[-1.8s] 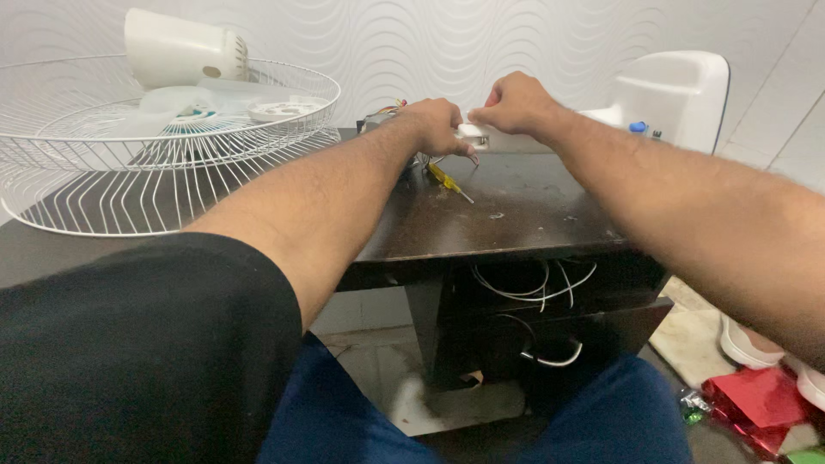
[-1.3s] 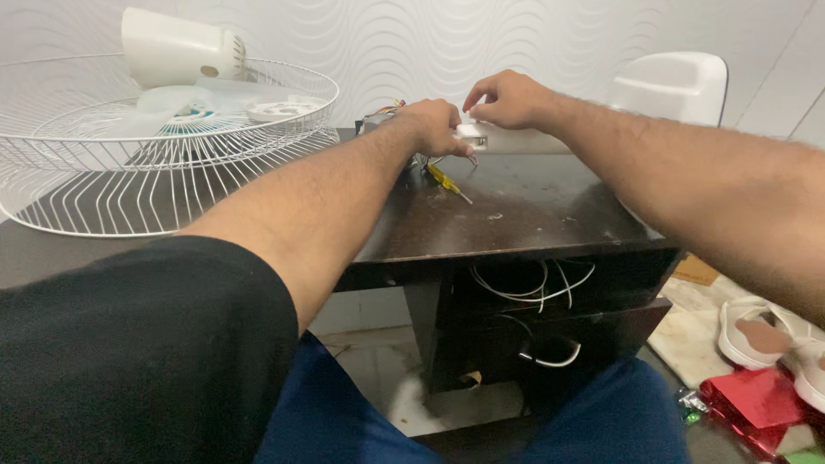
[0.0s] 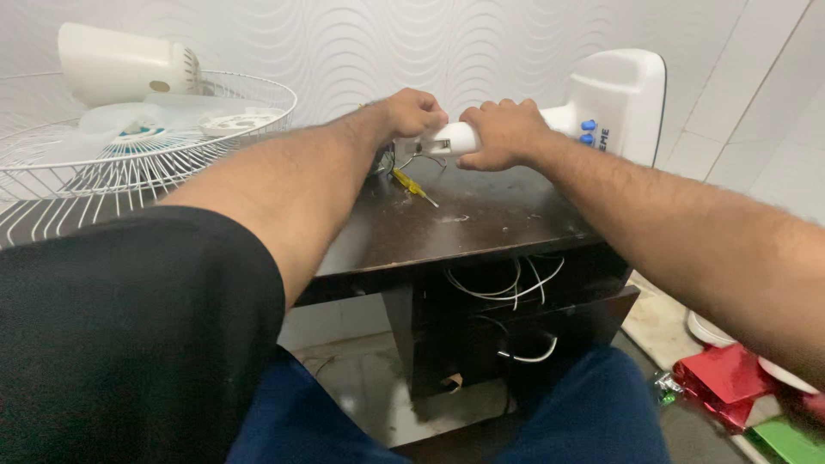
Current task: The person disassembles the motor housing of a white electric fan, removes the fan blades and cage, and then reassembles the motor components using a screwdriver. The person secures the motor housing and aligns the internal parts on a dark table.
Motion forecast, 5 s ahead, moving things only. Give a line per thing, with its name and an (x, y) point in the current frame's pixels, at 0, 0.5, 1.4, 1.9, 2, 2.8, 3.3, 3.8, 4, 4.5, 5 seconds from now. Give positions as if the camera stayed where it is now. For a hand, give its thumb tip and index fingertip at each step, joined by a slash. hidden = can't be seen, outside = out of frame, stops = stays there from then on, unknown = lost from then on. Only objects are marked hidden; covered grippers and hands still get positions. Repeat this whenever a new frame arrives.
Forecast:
white fan stand with base: (570, 121) (564, 123) (544, 109) (544, 109) (544, 109) (556, 114) stops
grey metal fan motor: (343, 137) (343, 137) (366, 137) (351, 145) (352, 145) (372, 147) (367, 145) (368, 148) (369, 145) (369, 142) (377, 140)
left hand: (447, 120)/(442, 122) (423, 106)/(418, 98) (364, 149)/(364, 122) (355, 174)/(331, 138) (365, 168)/(332, 135) (401, 176)/(357, 128) (409, 154)/(373, 147) (401, 172)/(362, 148) (402, 173)/(362, 145) (411, 172)/(358, 140) (395, 184)/(368, 122)
right hand: (464, 168)/(468, 126) (459, 171)/(463, 128) (464, 142)/(481, 91) (408, 174)/(417, 171) (415, 167)/(425, 163) (456, 169)/(455, 105) (458, 155)/(459, 101) (456, 158)/(452, 110) (454, 160)/(453, 114) (447, 159)/(452, 109) (455, 162)/(463, 107)

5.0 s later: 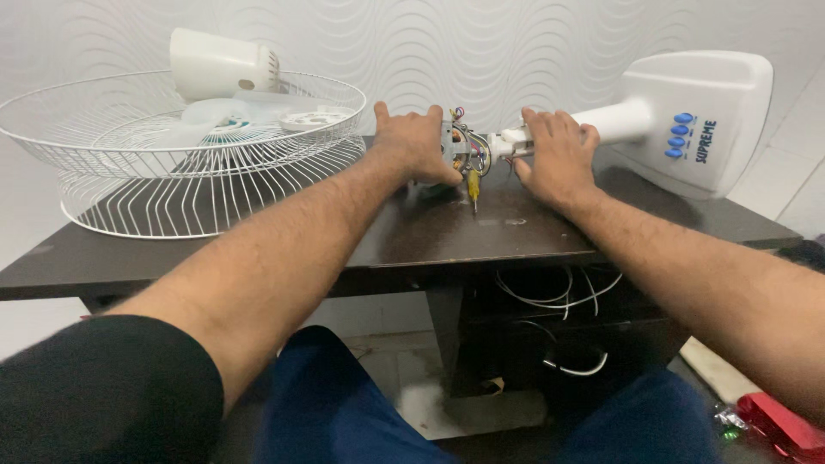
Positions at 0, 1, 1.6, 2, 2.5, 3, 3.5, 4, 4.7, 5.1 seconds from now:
grey metal fan motor: (450, 143) (455, 120) (459, 112) (460, 115) (456, 145) (464, 145) (479, 146) (527, 166) (536, 168) (528, 178)
left hand: (453, 187)/(431, 124) (478, 100)/(430, 108) (474, 128)/(438, 113) (479, 153)/(444, 105) (467, 188)/(439, 123) (470, 183)/(446, 125) (484, 180)/(461, 113) (509, 206)/(524, 119) (519, 209)/(517, 134) (512, 221)/(528, 145)
right hand: (515, 168)/(528, 111) (519, 157)/(545, 97) (526, 156)/(547, 100) (522, 155)/(543, 98) (518, 161)/(534, 109) (538, 144)/(538, 105) (571, 126)/(571, 144) (579, 122)/(568, 142) (587, 136)/(588, 157) (571, 129)/(561, 140)

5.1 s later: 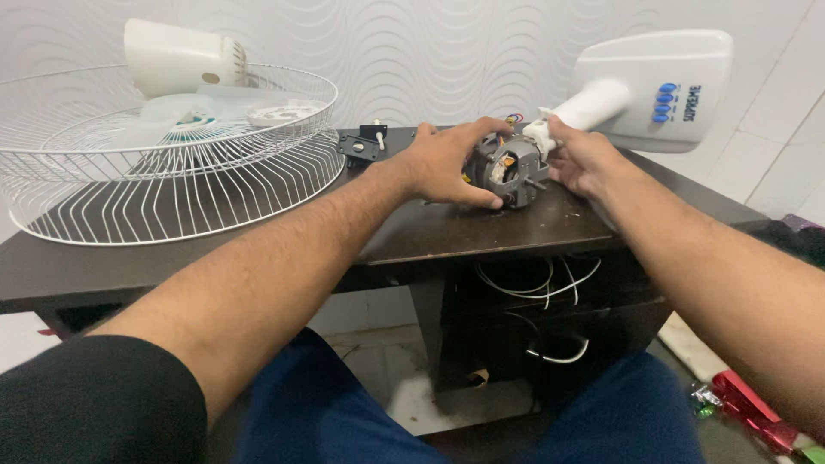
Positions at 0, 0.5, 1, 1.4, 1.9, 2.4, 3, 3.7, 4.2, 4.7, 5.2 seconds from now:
white fan stand with base: (616, 95) (542, 87) stops
black plastic gearbox housing: (358, 150) (358, 150) (358, 150) (358, 150) (358, 150) (389, 154) (504, 75) (585, 127) (571, 159) (565, 165) (533, 175)
left hand: (493, 212)/(508, 134) (495, 209)/(503, 128) (435, 165)/(424, 163) (424, 173)/(419, 166) (395, 100)/(399, 92) (368, 160)/(368, 147) (477, 69)/(474, 56) (526, 150)/(530, 102) (514, 202)/(509, 125) (474, 176)/(446, 107) (485, 160)/(465, 128)
right hand: (550, 118)/(540, 129) (526, 121)/(517, 135) (538, 130)/(533, 157) (528, 137)/(527, 157) (542, 124)/(527, 153) (544, 130)/(531, 154) (578, 108)/(556, 135) (601, 125)/(593, 110) (588, 117)/(573, 143) (574, 127)/(565, 160) (536, 143)/(541, 172)

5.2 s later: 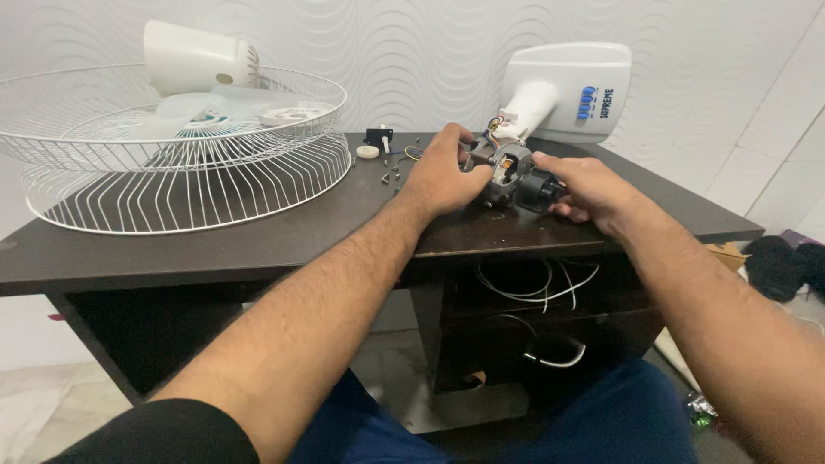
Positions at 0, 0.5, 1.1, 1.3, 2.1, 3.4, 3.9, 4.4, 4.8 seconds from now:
grey metal fan motor: (501, 174) (494, 168) (485, 167) (490, 165) (487, 163) (477, 164) (473, 164) (477, 163) (479, 161)
black plastic gearbox housing: (538, 192) (534, 196) (540, 192) (528, 187) (514, 181) (503, 178) stops
left hand: (486, 172)/(466, 139) (502, 176)/(466, 140) (488, 165)/(459, 135) (490, 164)/(461, 135) (498, 193)/(461, 126) (482, 195)/(474, 129) (481, 195)/(476, 130) (487, 196)/(471, 127) (496, 187)/(473, 126)
right hand: (536, 157)/(541, 185) (550, 170)/(542, 169) (550, 170)/(542, 164) (538, 165)/(543, 144) (519, 173)/(529, 170) (508, 190)/(526, 181) (504, 191)/(523, 176) (503, 188)/(520, 173) (516, 172)/(521, 170)

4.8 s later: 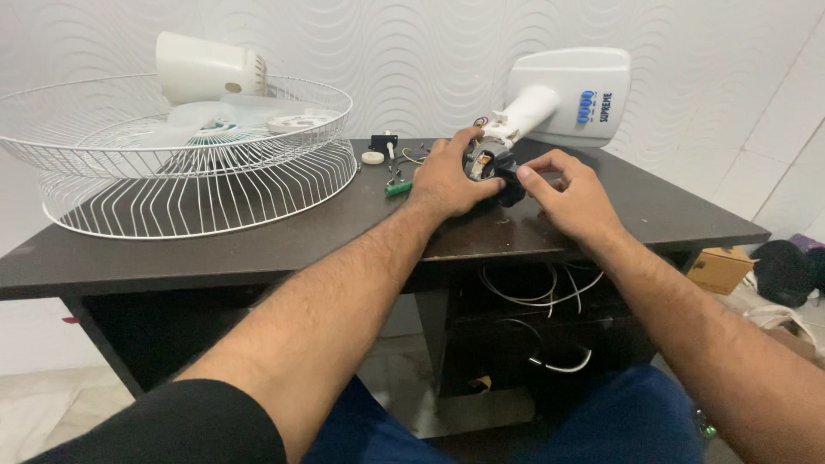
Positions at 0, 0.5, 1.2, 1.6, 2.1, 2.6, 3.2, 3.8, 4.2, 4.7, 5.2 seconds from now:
left hand: (502, 189)/(478, 129) (497, 191)/(476, 131) (452, 132)/(446, 97) (385, 169)/(385, 164) (392, 181)/(390, 179) (389, 167)/(399, 156) (395, 162)/(393, 161) (385, 171)/(388, 165) (395, 173)/(397, 169) (379, 168)/(382, 162) (393, 164)/(404, 156)
right hand: (521, 174)/(526, 173) (540, 174)/(541, 169) (541, 171)/(541, 172) (546, 169)/(546, 170) (547, 171)/(547, 171) (548, 170)/(547, 171) (551, 169)/(550, 171) stops

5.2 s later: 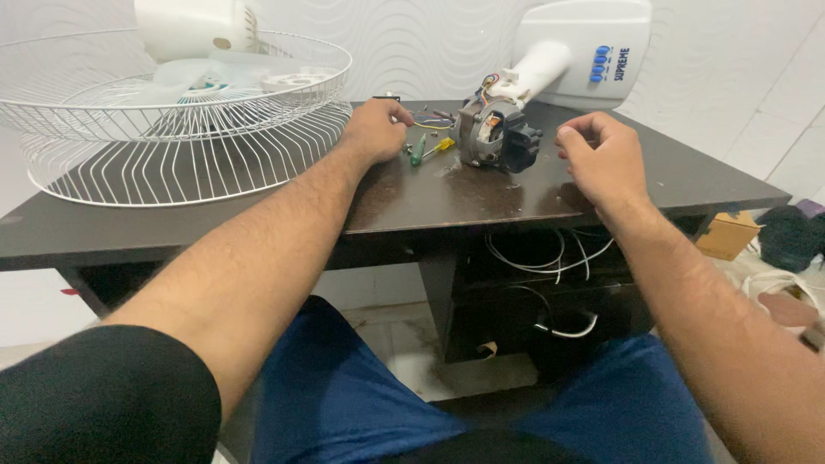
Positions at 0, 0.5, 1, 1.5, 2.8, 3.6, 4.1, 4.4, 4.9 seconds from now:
black plastic gearbox housing: (520, 144) (520, 144) (520, 144) (520, 144) (520, 144) (514, 140) (510, 141) (512, 139) (503, 138)
left hand: (396, 132)/(408, 124) (392, 133)/(403, 123) (426, 134)/(423, 125) (421, 110)/(406, 107) (469, 94)/(463, 79) (508, 166)/(511, 106) (513, 171)/(510, 101) stops
right hand: (563, 129)/(561, 134) (563, 129)/(560, 134) (565, 132)/(563, 137) (566, 133)/(563, 139) (533, 119)/(541, 124) (523, 120)/(524, 122) (528, 126)/(531, 127) (520, 120)/(527, 119) (508, 124)/(521, 127)

